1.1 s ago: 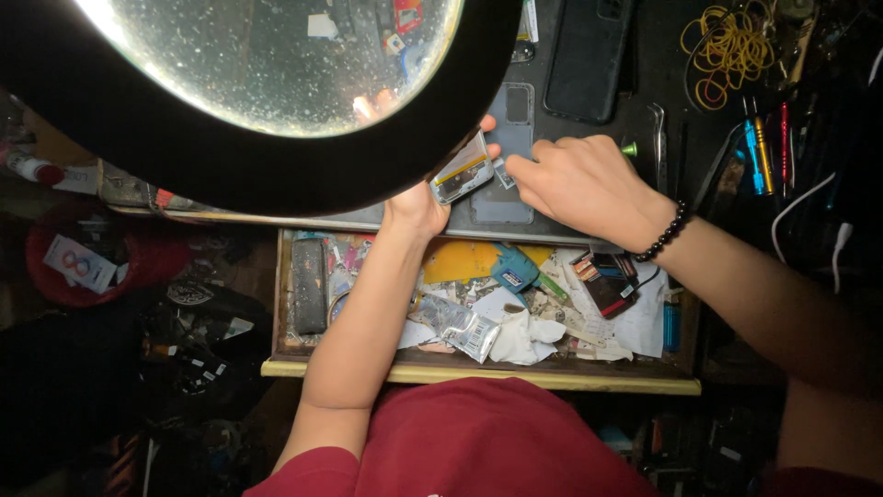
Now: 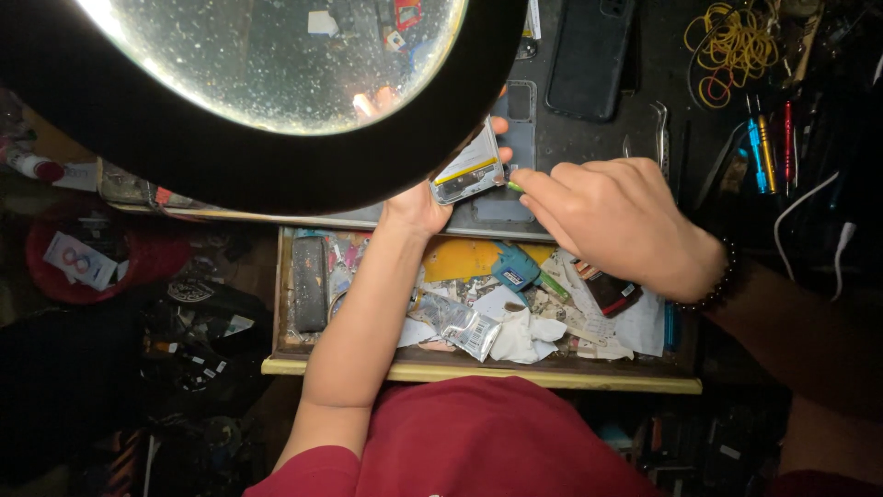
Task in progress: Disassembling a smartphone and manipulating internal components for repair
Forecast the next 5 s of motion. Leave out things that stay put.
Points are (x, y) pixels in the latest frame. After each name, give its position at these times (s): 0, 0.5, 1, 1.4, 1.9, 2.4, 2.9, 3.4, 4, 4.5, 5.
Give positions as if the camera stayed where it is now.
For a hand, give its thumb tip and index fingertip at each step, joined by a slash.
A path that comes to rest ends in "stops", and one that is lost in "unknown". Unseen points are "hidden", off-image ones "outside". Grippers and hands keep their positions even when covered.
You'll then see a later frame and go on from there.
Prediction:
green precision screwdriver: (521, 189) (515, 193) (514, 195) (514, 192) (515, 189) (516, 185) (524, 184) (534, 172) (523, 183) stops
left hand: (457, 122)/(490, 105) (446, 118)/(494, 89) (454, 117)/(495, 91) (449, 117)/(491, 89) (439, 114)/(482, 87) (439, 123)/(483, 96) (436, 124)/(478, 110) (445, 131)/(474, 112) (451, 127)/(482, 109) (446, 117)/(493, 93) (429, 116)/(482, 106)
right hand: (526, 194)/(522, 183) (514, 202)/(552, 211) (532, 202)/(536, 201) (536, 190)/(532, 179) (513, 190)/(539, 188) (516, 199)/(541, 182) (533, 193)/(552, 188) (545, 183)/(547, 174) (529, 191)/(535, 182) (522, 188)/(557, 196) (530, 179)/(552, 189)

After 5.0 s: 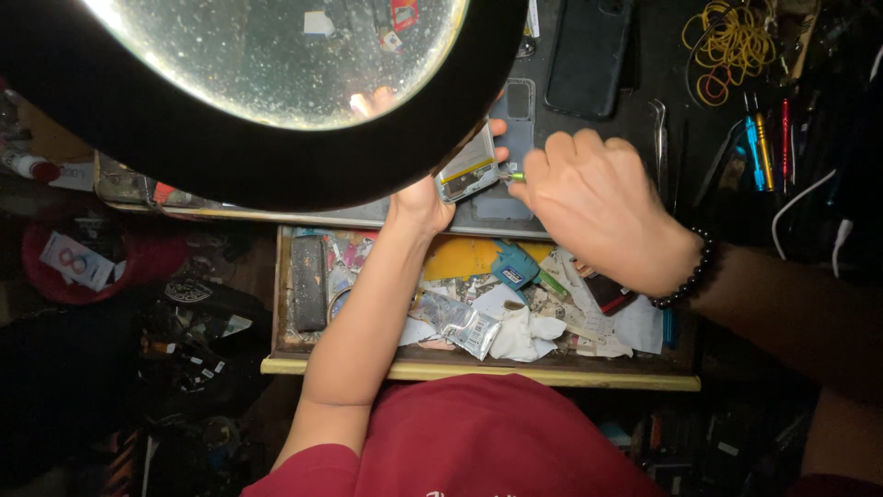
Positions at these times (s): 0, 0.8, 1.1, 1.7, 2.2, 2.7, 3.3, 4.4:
green precision screwdriver: (523, 177) (527, 179) (545, 173) (524, 170) (528, 177) (523, 178) (521, 175) (552, 165)
left hand: (429, 112)/(482, 102) (444, 121)/(476, 106) (440, 117)/(474, 105) (440, 116)/(481, 109) (449, 114)/(487, 84) (439, 111)/(489, 83) (450, 114)/(484, 83) (407, 99)/(474, 102)
right hand: (531, 175)/(553, 185) (533, 183)/(560, 182) (548, 182)/(568, 170) (533, 178)/(539, 171) (521, 189)/(559, 187) (524, 184)/(563, 194) (541, 174)/(551, 182) (560, 175)/(556, 158)

